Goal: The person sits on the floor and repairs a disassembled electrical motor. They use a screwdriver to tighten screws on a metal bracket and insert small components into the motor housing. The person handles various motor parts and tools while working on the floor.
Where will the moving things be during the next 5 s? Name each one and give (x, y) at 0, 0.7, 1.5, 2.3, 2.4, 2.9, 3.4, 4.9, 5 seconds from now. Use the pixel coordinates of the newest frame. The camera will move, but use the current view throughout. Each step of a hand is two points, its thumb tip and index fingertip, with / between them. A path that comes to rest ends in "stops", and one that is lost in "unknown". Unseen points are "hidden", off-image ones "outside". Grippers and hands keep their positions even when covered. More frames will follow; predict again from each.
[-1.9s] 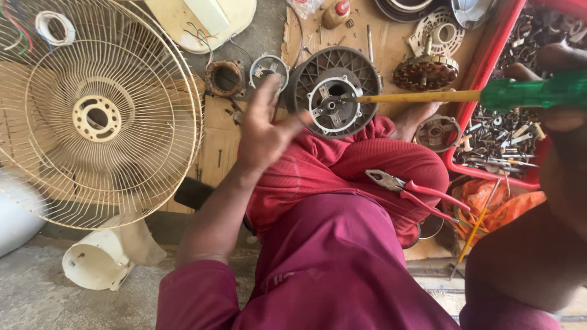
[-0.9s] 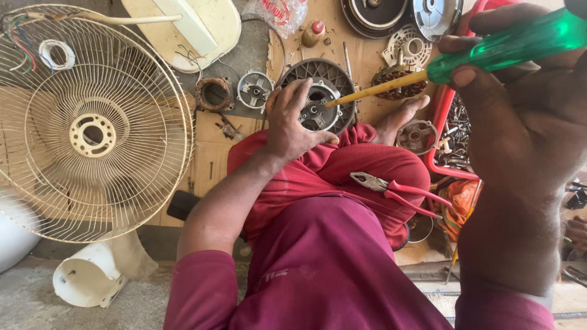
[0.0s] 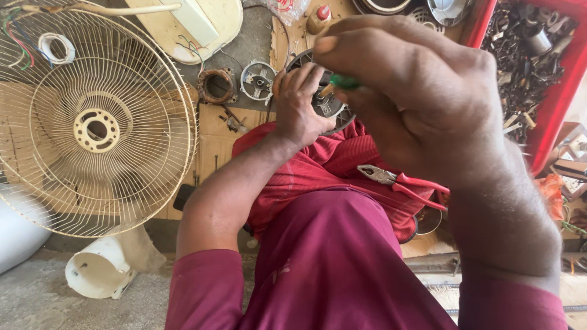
green-handled screwdriver with yellow shaft: (338, 83) (410, 71) (495, 57) (489, 115) (509, 129) (502, 151) (477, 159) (561, 121) (538, 113)
silver round motor end bracket: (323, 96) (327, 91) (332, 85) (337, 73) (339, 70) (338, 69) (334, 74) (332, 83) (332, 83)
left hand: (334, 117)/(323, 64) (339, 111)/(313, 66) (337, 109)/(332, 53) (350, 90)/(337, 48) (344, 81)/(337, 48) (348, 84)/(342, 43) (347, 90)/(345, 42) (348, 108)/(343, 54) (349, 109)/(344, 55)
right hand: (350, 81)/(347, 54) (318, 104)/(299, 57) (426, 73)/outside (423, 132)/(449, 93) (434, 135)/(463, 101) (455, 146)/(474, 117) (448, 166)/(450, 145) (463, 149)/(512, 98) (453, 143)/(493, 95)

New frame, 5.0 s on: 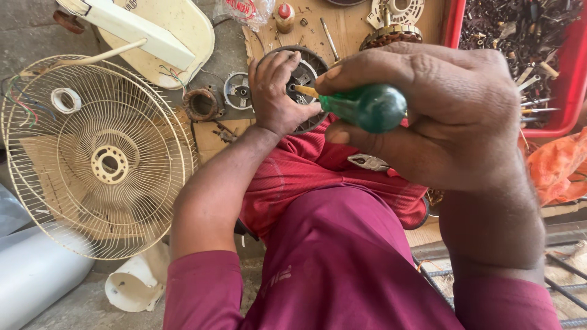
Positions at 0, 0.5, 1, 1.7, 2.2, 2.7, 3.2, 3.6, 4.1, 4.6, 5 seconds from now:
green-handled screwdriver with yellow shaft: (341, 101) (305, 34) (272, 49) (383, 156) (360, 175) (357, 177) (363, 177) (330, 171) stops
silver round motor end bracket: (296, 83) (298, 91) (292, 91) (280, 88) (278, 91) (283, 93) (297, 91) (308, 103) (298, 57) (316, 56) (321, 54)
left hand: (321, 103)/(298, 55) (326, 101)/(296, 63) (318, 102)/(289, 65) (236, 49)/(291, 50) (229, 54)/(296, 63) (238, 59)/(296, 73) (255, 58)/(303, 68) (304, 86)/(302, 66) (313, 53)/(272, 28) (335, 65)/(288, 30) (340, 61)/(291, 29)
right hand: (328, 134)/(340, 84) (305, 65)/(298, 26) (282, 40)/(282, 30) (384, 175)/(378, 153) (355, 177)/(350, 159) (353, 179)/(347, 160) (356, 179)/(354, 159) (404, 142)/(399, 128) (468, 121)/(467, 122) (451, 82)/(447, 81) (446, 57)/(460, 52)

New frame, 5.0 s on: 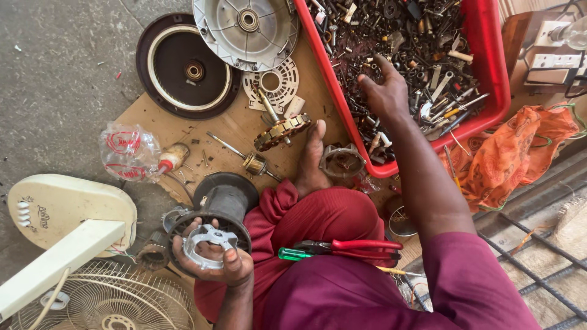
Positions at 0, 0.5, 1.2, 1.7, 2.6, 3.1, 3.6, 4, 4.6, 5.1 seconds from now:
silver round motor end bracket: (210, 246) (212, 244) (211, 241) (213, 240) (215, 242) (215, 242) (218, 241) (221, 242) (226, 236) (226, 234)
left hand: (227, 250)/(174, 236) (230, 247)/(177, 234) (230, 245)/(178, 231) (233, 243)/(180, 230) (235, 246)/(181, 233) (236, 246)/(182, 232) (237, 246)/(185, 233) (241, 245)/(188, 232) (246, 240)/(192, 226) (247, 241)/(193, 226)
right hand: (363, 80)/(379, 57) (366, 88)/(366, 81) (349, 88)/(352, 67) (368, 70)/(374, 58) (372, 74)/(354, 62) (370, 85)/(352, 59) (363, 58)/(368, 27) (389, 75)/(390, 46) (368, 33)/(366, 24) (381, 24)/(380, 18)

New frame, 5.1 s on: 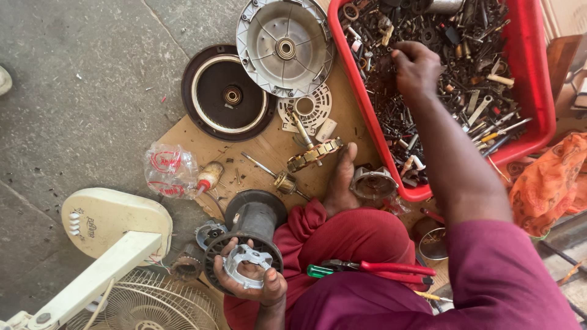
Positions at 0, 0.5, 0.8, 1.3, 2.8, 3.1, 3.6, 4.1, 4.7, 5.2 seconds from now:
green-handled screwdriver with yellow shaft: (327, 273) (327, 273) (327, 273) (327, 273) (327, 273) (339, 280) (362, 293) (368, 284) (368, 284) (375, 280)
silver round motor end bracket: (248, 265) (242, 272) (240, 275) (242, 280) (239, 299) (237, 295) (242, 274) (213, 286) (193, 292) (229, 261)
small dark screw: hidden (394, 109) (382, 132) (385, 162) (316, 244) hidden hidden hidden hidden hidden
left hand: (268, 272)/(216, 256) (263, 277)/(209, 262) (260, 279)/(209, 264) (263, 282)/(213, 266) (266, 301)/(214, 284) (258, 320)/(275, 308) (232, 298)/(227, 288) (218, 307)/(222, 303) (208, 307)/(222, 300) (224, 281)/(228, 275)
right hand: (394, 52)/(392, 46) (405, 108)/(403, 89) (399, 142)/(393, 100) (402, 175)/(390, 132) (326, 245)/(318, 235) (299, 329)/(294, 320) (326, 314)/(319, 285) (332, 305)/(327, 281) (329, 306)/(325, 283) (345, 297)/(339, 275)

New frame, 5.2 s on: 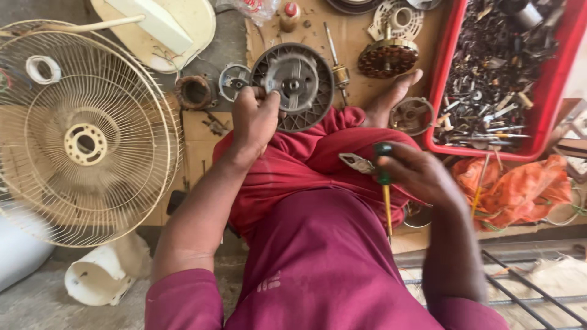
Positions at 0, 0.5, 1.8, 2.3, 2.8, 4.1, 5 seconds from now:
green-handled screwdriver with yellow shaft: (385, 182) (520, 130) (369, 52) (337, 70) (323, 72) (311, 65) (299, 72)
silver round motor end bracket: (291, 83) (302, 89) (307, 91) (308, 89) (311, 89) (310, 92) (307, 93)
left hand: (278, 92)/(277, 95) (287, 93)/(282, 89) (309, 98)/(312, 90) stops
right hand: (385, 162)/(377, 152) (537, 110)/(525, 91) (404, 75)/(415, 70) (365, 60)/(387, 42) (361, 65)/(373, 47) (379, 63)/(373, 47) (347, 3)/(315, 23)

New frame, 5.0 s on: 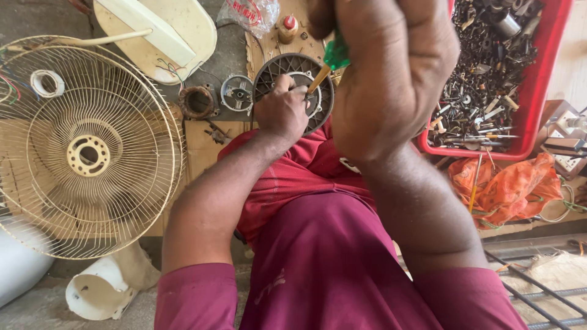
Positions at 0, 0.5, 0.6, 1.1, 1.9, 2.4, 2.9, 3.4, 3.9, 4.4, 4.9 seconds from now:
green-handled screwdriver with yellow shaft: (332, 60) (326, 49) (329, 48) (344, 43) (364, 36) (364, 30) (354, 34) (338, 16) (370, 12) (359, 17) (359, 40)
silver round motor end bracket: (304, 94) (302, 98) (302, 97) (303, 95) (305, 92) (306, 93) (306, 95) (306, 98) (305, 85) (311, 83) (306, 80)
left hand: (307, 101)/(306, 91) (305, 105)/(305, 95) (309, 105)/(306, 93) (311, 100)/(299, 86) (309, 94)/(309, 86) (310, 95)/(308, 90) (306, 92)/(305, 92) (307, 95)/(307, 93) (308, 88)/(308, 82) (314, 88)/(314, 81) (314, 94)/(318, 88)
right hand: outside/(343, 17) outside outside (328, 4)/outside (377, 37)/outside (366, 30)/outside (396, 24)/outside (412, 20)/(417, 10) outside outside/(360, 10) (398, 22)/(380, 41)

